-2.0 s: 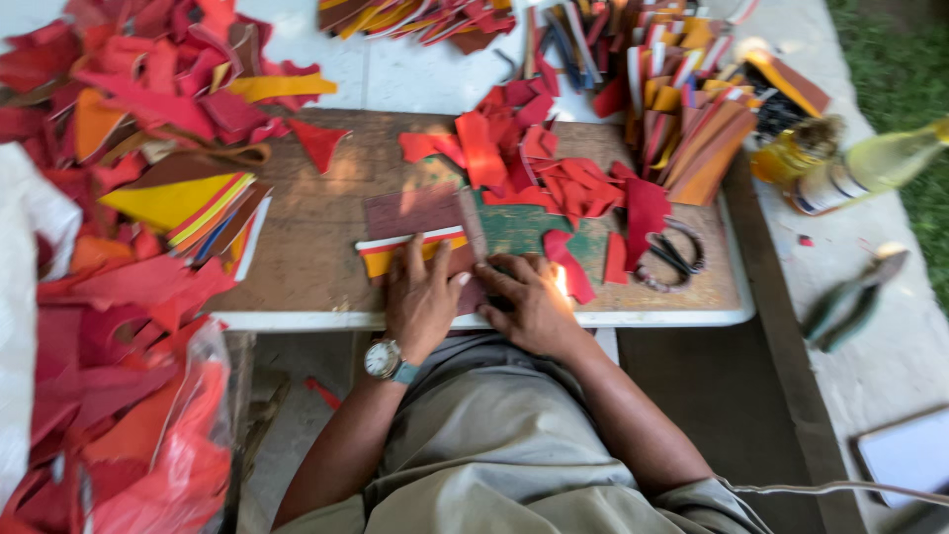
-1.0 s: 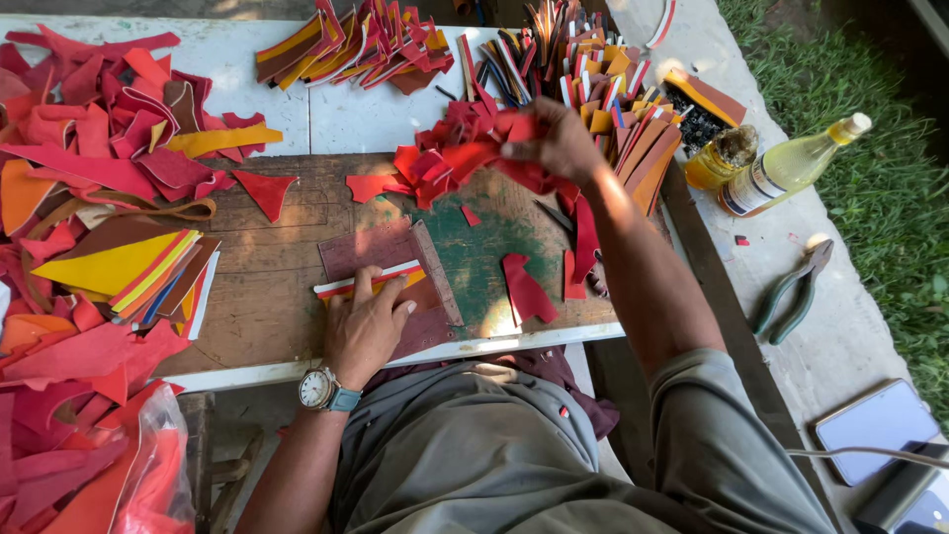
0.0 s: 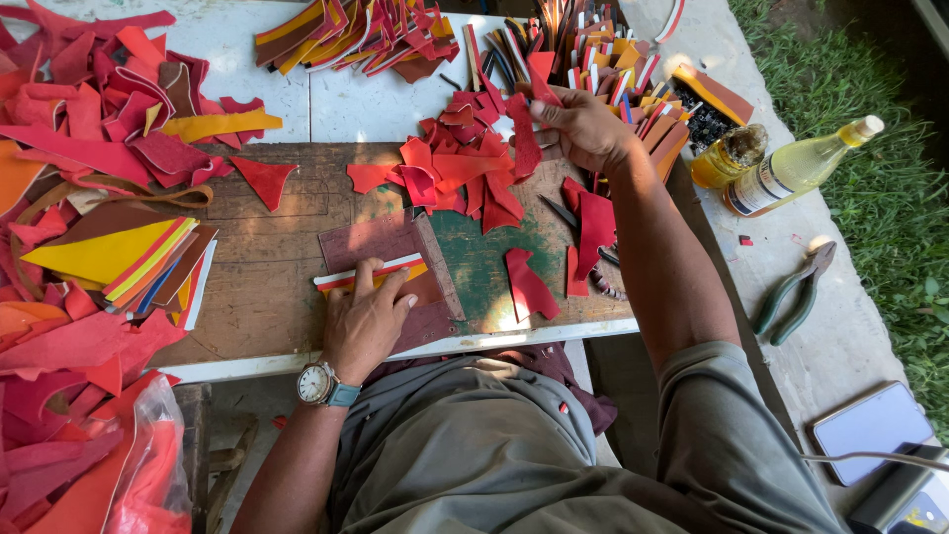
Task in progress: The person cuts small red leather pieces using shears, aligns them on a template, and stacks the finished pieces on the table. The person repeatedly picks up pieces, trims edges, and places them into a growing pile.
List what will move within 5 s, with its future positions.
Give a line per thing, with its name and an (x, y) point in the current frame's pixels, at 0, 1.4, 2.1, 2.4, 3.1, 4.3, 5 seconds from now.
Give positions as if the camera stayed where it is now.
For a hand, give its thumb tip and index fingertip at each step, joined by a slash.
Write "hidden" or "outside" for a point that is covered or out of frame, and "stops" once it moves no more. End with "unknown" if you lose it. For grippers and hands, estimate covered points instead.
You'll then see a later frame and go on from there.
small tapered red leather piece: hidden hidden hidden hidden (467, 228) (437, 268) (430, 272)
large red leather scrap: (472, 169) (472, 169) (523, 163) (526, 165) stops
dark red leather scrap: (525, 131) (469, 111) hidden hidden hidden hidden hidden
left hand: (414, 301)/(404, 272) (412, 305)/(404, 273) (418, 310)/(408, 280) (419, 311)/(408, 278) (417, 311)/(405, 280) (411, 317)/(424, 293) (399, 320)/(430, 297)
right hand: (533, 103)/(513, 90) (489, 124)/(476, 110) (511, 119)/(521, 116) (508, 182)/(501, 166) (488, 221)/(473, 182) (452, 262)/(453, 241) (437, 327)/(440, 298)

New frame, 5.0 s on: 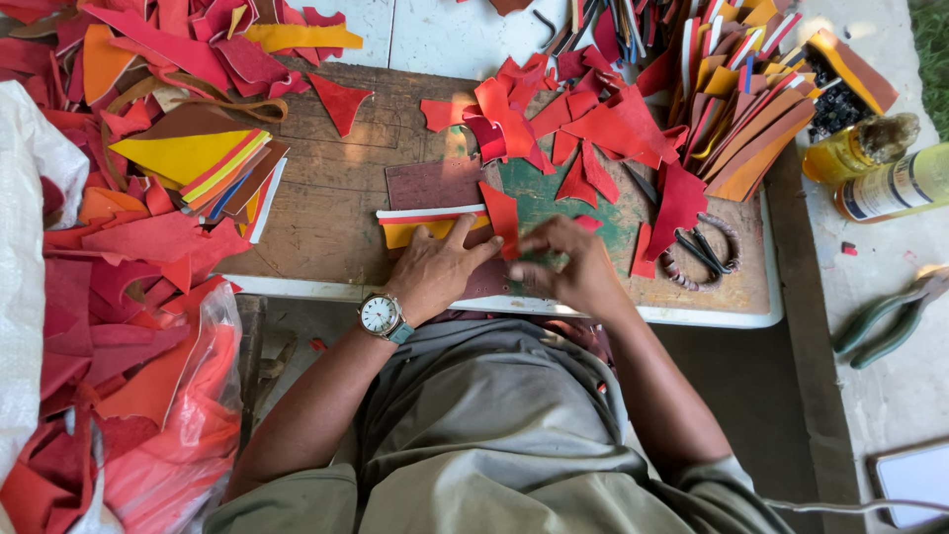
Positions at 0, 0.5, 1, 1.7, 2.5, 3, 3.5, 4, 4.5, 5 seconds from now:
white, red, yellow and brown striped leather panel: (433, 228) (433, 228) (433, 228) (422, 214) (492, 191) (382, 39) outside outside outside outside
orange, black and brown striped leather panel: hidden hidden hidden hidden hidden hidden hidden (759, 130) (759, 130) (767, 148)
small tapered red leather piece: (501, 218) (501, 218) (501, 218) (495, 193) (505, 184) (416, 8) outside outside hidden hidden
left hand: (465, 261)/(498, 243) (463, 264)/(499, 242) (465, 268)/(501, 247) (474, 215)/(468, 192) (505, 191)/(491, 146) (407, 12)/outside outside outside outside (413, 73)/(388, 6)
right hand: (506, 272)/(514, 245) outside outside/(556, 532) (490, 228)/(503, 217) (515, 210)/(508, 189) (596, 385)/(544, 333) (514, 262)/(510, 239) (518, 281)/(519, 266) (595, 221)/(594, 223) (709, 181)/(780, 169)

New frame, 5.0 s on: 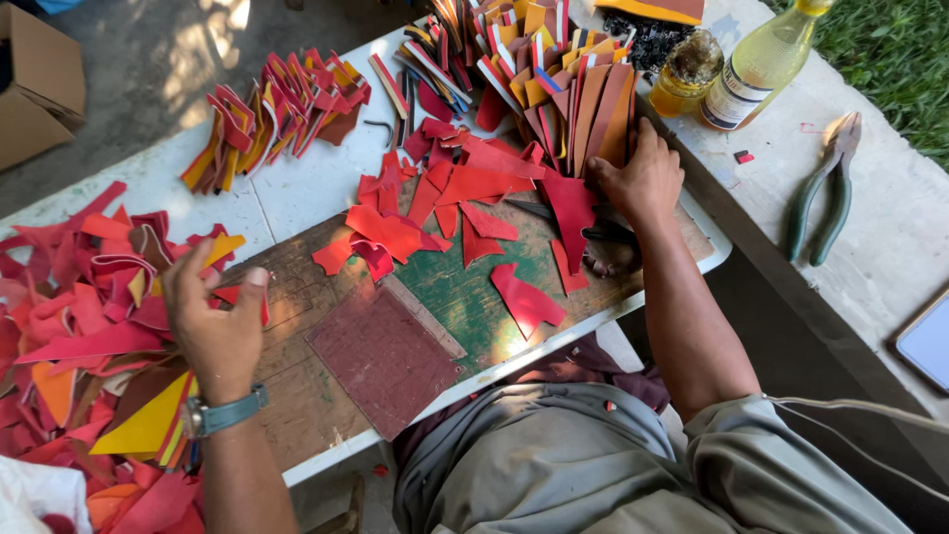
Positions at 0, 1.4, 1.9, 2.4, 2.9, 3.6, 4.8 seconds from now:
orange, black and brown striped leather panel: (611, 126) (364, 377) (349, 377) (351, 383) (371, 369) (354, 378) (354, 378)
left hand: (263, 273)/(208, 243) (341, 380)/(322, 368) (326, 377)/(306, 368) (329, 384)/(310, 371) (357, 377)/(360, 371) (406, 366)/(386, 345) (399, 379)/(409, 348)
right hand: (596, 166)/(651, 119) (391, 349)/(380, 311) (414, 396)/(392, 365) (415, 403)/(403, 370) (417, 402)/(394, 372) (513, 361)/(499, 340) (473, 223)/(465, 206)

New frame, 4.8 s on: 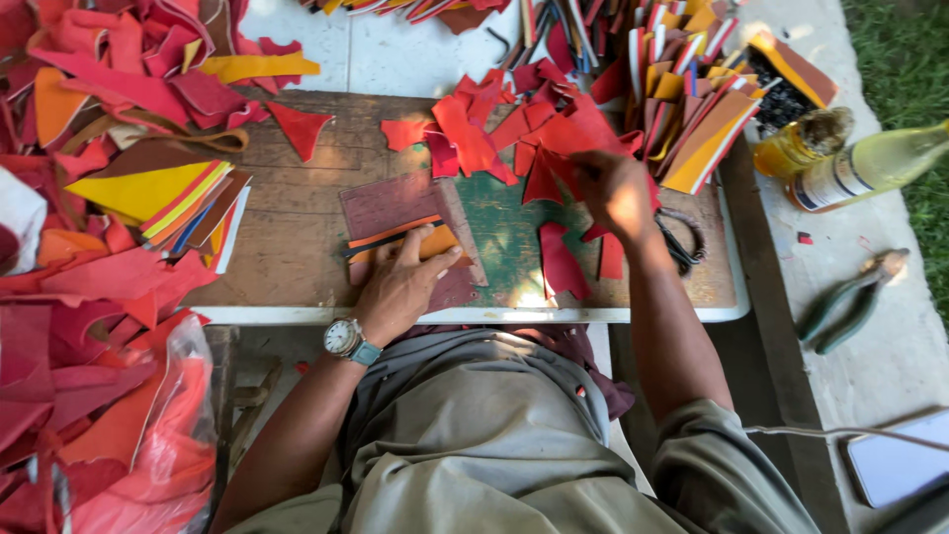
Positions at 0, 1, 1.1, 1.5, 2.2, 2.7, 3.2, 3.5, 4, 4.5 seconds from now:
small red leather triangle: (540, 182) (466, 231) (479, 226) (514, 194) hidden hidden hidden hidden hidden hidden
pointed red leather triangle: (558, 190) (558, 190) (558, 190) (525, 203) (474, 222) (459, 229) (460, 232) (496, 220) (533, 213) (533, 213)
large red leather scrap: (578, 133) (578, 133) (578, 133) (578, 133) (578, 133) (578, 133) (578, 133) (578, 133) (577, 135) (560, 144)
left hand: (433, 275)/(458, 252) (451, 278)/(467, 254) (452, 279)/(468, 253) (449, 276)/(457, 249) (451, 272)/(456, 251) (451, 276)/(459, 252) (448, 278)/(458, 254) (451, 275)/(457, 251) (452, 275)/(459, 254) (474, 162)/(459, 148)
right hand: (570, 173)/(569, 155) (478, 260)/(483, 228) (497, 244)/(497, 220) (556, 192)/(532, 168) (488, 214)/(484, 197) (471, 218)/(475, 202) (472, 222)/(477, 205) (511, 212)/(515, 193) (564, 195)/(577, 181) (572, 171)/(584, 146)

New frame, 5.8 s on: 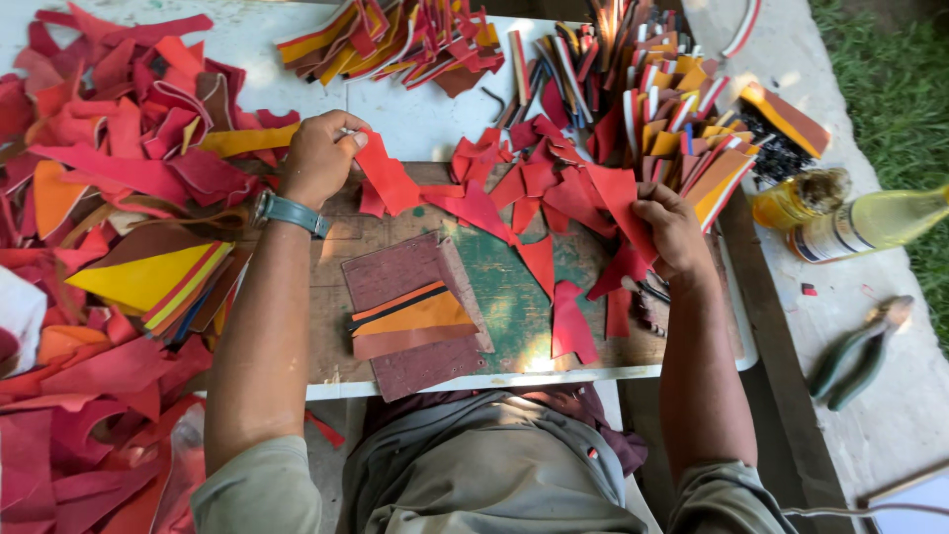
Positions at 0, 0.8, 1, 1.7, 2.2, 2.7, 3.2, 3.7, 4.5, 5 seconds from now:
notched crimson leather piece: (474, 209) (474, 209) (466, 208) (466, 212) (452, 294) (445, 289) (443, 295) (441, 289) (405, 192) (404, 178)
long orange-red leather scrap: (385, 174) (393, 194) (398, 196) (381, 183) stops
large red leather scrap: (620, 205) (563, 206) (563, 206) (563, 206) (563, 206) (563, 206) (563, 206) (563, 206) (563, 206) hidden
left hand: (364, 134)/(367, 132) (376, 151)/(385, 154) (382, 157)/(388, 157) (387, 233)/(380, 222) (439, 353)/(447, 323) (436, 355)/(453, 324) (443, 356)/(454, 327) (440, 354)/(456, 324) (449, 356)/(459, 323) (511, 198)/(494, 186)
right hand: (635, 201)/(626, 192) (477, 203)/(482, 169) (480, 229)/(488, 199) (490, 221)/(499, 213) (474, 292)/(478, 270) (469, 283)/(474, 262) (469, 291)/(474, 264) (471, 281)/(469, 253) (435, 196)/(444, 185) (552, 201)/(558, 168)

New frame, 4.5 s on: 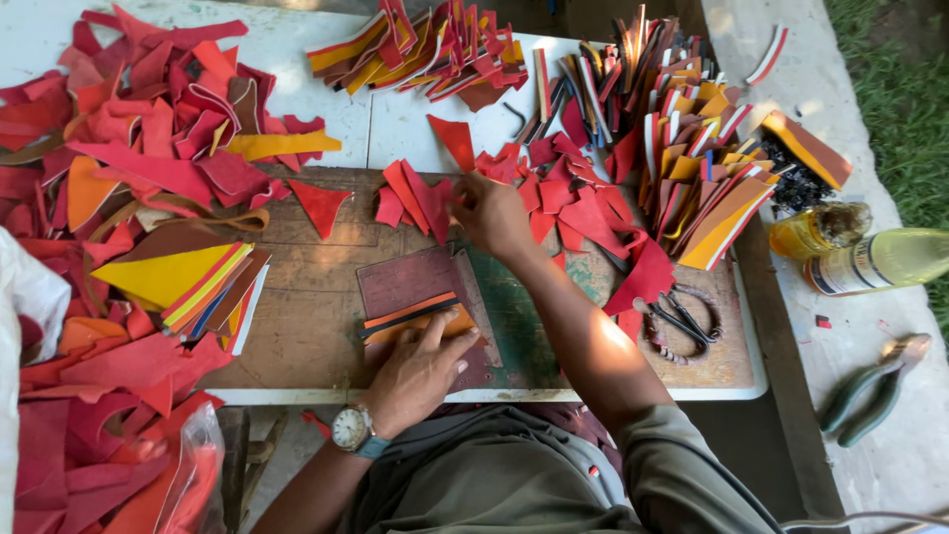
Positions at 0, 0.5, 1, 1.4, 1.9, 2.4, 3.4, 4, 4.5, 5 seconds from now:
wedge-shaped red leather piece: hidden hidden (512, 170) (515, 180) (505, 178) (507, 193) (480, 296) (479, 307) stops
rectangular red leather piece: hidden hidden (588, 173) (605, 165) (590, 167) (587, 223) hidden hidden hidden hidden
left hand: (464, 366)/(475, 333) (530, 210)/(514, 197) (510, 208)/(501, 187) (503, 181)/(506, 168) (500, 174)/(495, 163) (503, 184)/(499, 164) (462, 353)/(453, 301) (462, 353)/(453, 308) stops
right hand: (455, 205)/(464, 194) (571, 215)/(578, 182) (601, 186)/(602, 186) (613, 178)/(615, 173) (602, 189)/(597, 177) (595, 212)/(591, 190) (497, 305)/(502, 284) (491, 311)/(494, 280) (491, 320)/(497, 294) (495, 310)/(498, 293)

